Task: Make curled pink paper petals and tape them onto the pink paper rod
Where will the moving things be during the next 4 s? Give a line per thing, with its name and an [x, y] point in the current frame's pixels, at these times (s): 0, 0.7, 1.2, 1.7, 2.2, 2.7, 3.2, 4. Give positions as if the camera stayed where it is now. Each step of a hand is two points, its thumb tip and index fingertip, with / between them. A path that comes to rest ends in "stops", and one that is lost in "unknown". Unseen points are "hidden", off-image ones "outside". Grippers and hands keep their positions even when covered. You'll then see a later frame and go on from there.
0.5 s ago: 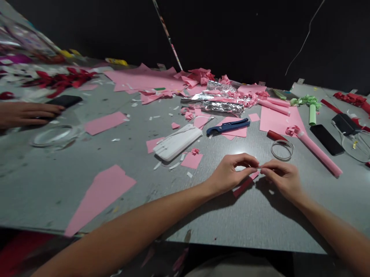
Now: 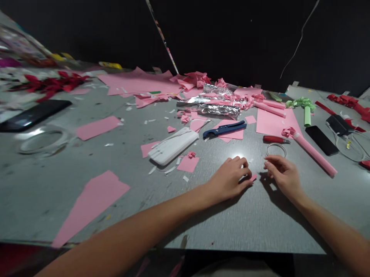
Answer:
narrow pink paper strip: [251, 179] [262, 168] [267, 184] [246, 173] [250, 171] [251, 173] [249, 178] [249, 178]
small white tape piece: [266, 161] [278, 141] [258, 144] [269, 144] hidden hidden hidden hidden
left hand: [254, 180]/[249, 180] [236, 156]/[244, 155] [262, 189]/[262, 191] [246, 157]/[252, 157] [252, 173]/[250, 178] [254, 175]/[252, 178] [257, 182]/[259, 177] [257, 180]/[257, 177]
right hand: [265, 162]/[263, 161] [270, 166]/[274, 144] [255, 178]/[258, 147] [262, 170]/[268, 148] [267, 169]/[265, 169] [261, 173]/[262, 179] [260, 172]/[259, 177] [260, 173]/[259, 178]

